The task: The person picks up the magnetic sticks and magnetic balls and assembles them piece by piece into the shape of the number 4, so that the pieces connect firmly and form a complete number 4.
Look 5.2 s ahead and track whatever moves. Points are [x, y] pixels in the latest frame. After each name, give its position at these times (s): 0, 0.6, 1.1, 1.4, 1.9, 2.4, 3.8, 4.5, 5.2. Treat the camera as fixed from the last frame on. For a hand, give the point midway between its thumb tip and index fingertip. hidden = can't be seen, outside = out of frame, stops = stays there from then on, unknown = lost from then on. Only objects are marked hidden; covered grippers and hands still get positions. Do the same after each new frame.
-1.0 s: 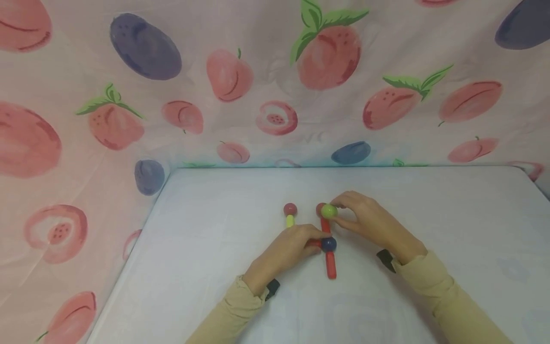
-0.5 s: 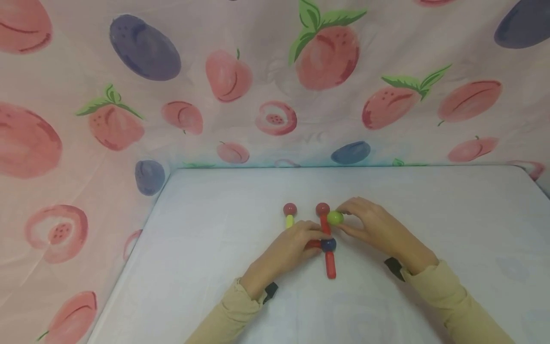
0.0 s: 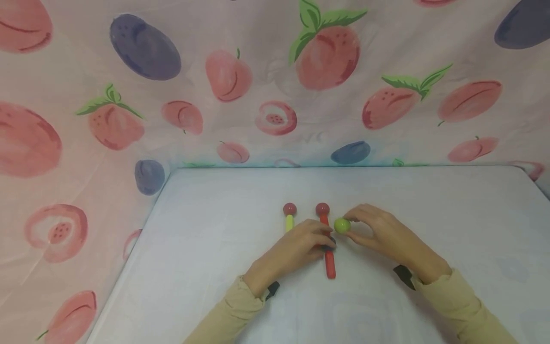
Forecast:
green magnetic ball: [342, 226] [345, 238] [347, 252] [348, 260] [348, 273] [344, 284] [338, 286] stops
right hand: [346, 230] [350, 242] [350, 255] [351, 262] [349, 275] [345, 286] [338, 288] [337, 288] [337, 275]

